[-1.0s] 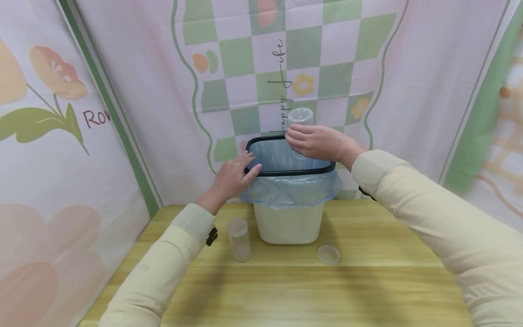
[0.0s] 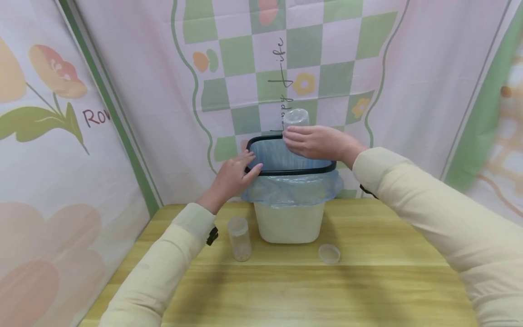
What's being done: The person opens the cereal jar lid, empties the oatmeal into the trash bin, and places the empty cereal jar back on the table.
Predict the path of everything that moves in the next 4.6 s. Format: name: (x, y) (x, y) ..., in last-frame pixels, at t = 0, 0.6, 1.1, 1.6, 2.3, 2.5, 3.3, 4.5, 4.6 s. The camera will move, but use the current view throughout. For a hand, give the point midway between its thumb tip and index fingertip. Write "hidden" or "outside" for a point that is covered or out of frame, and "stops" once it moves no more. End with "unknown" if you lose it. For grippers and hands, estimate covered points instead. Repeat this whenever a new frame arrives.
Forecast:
wide clear plastic jar: (296, 132) (296, 134) (303, 125) (298, 130) (303, 128) (305, 126) (316, 132) (352, 142) (355, 146)
right hand: (303, 138) (305, 138) (306, 133) (305, 136) (305, 131) (309, 128) (339, 121) (363, 154) (365, 158)

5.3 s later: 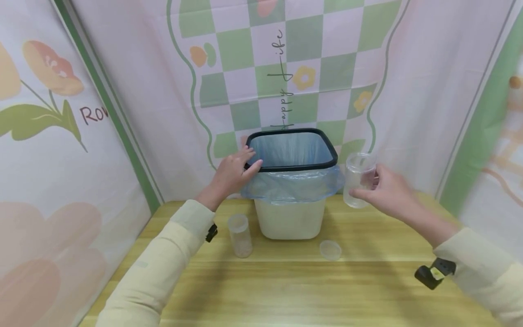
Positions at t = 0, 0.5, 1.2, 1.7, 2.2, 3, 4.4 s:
wide clear plastic jar: (359, 180) (347, 205) (328, 236) (319, 248) (317, 250) stops
right hand: (366, 182) (355, 206) (335, 238) (328, 249) (326, 252) (325, 253) (328, 249)

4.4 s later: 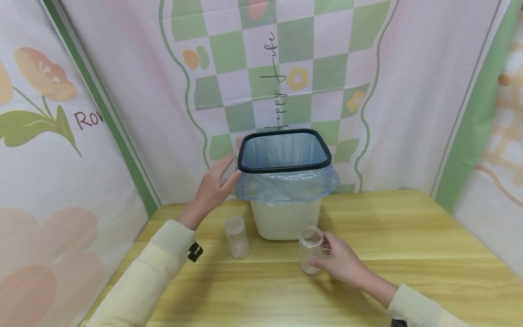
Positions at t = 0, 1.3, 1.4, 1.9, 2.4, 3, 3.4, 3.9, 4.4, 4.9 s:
slim clear jar with oatmeal: (237, 239) (237, 239) (237, 239) (237, 240) (237, 239) (236, 243) (243, 251) (253, 261) (263, 269) (269, 273)
translucent screw lid of the slim jar: (235, 223) (235, 223) (235, 223) (234, 224) (234, 224) (236, 225) (246, 233) (259, 244) (272, 253) (280, 257)
left hand: (247, 164) (240, 228) (242, 231) (250, 238) (251, 239) (249, 242) (255, 252) (264, 263) (273, 272) (280, 274)
right hand: (324, 249) (327, 276) (324, 278) (311, 284) (300, 285) (297, 278) (297, 269) (293, 263) (293, 261) (291, 259)

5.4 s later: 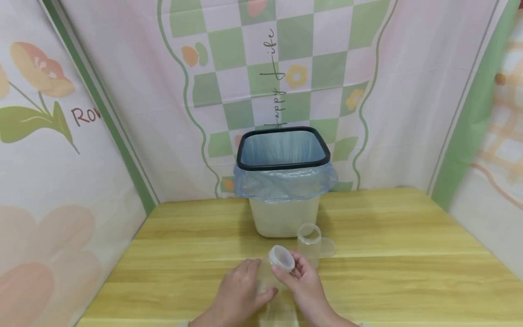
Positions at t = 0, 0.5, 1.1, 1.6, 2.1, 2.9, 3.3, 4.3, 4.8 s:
left hand: (279, 274) (281, 279) (281, 287) (283, 276) (284, 278) (281, 283) (281, 278) (287, 282) (287, 282)

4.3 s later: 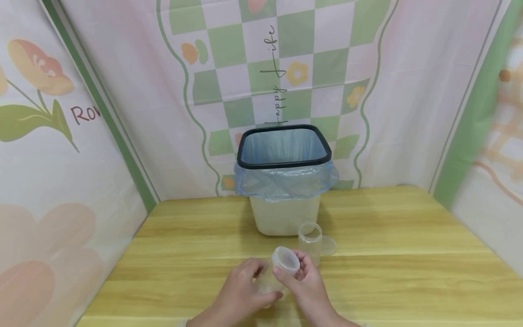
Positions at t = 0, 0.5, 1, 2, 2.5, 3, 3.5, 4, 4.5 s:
translucent screw lid of the slim jar: (286, 260) (283, 260) (282, 261) (287, 261) (283, 261) (281, 264) (277, 253) (284, 261) (282, 261)

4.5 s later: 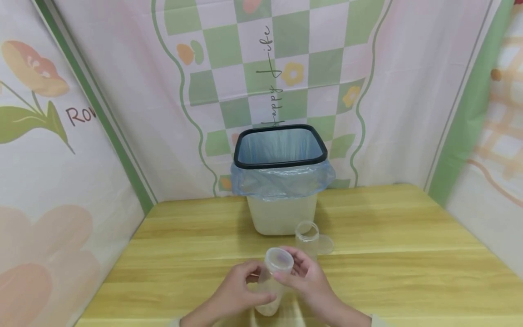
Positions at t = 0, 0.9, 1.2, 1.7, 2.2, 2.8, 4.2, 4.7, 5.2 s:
translucent screw lid of the slim jar: (279, 260) (281, 259) (282, 260) (283, 256) (292, 246) (309, 244) (340, 249) (346, 258) hidden
right hand: (288, 261) (289, 258) (289, 259) (291, 255) (301, 246) (318, 244) (348, 250) (359, 259) unknown

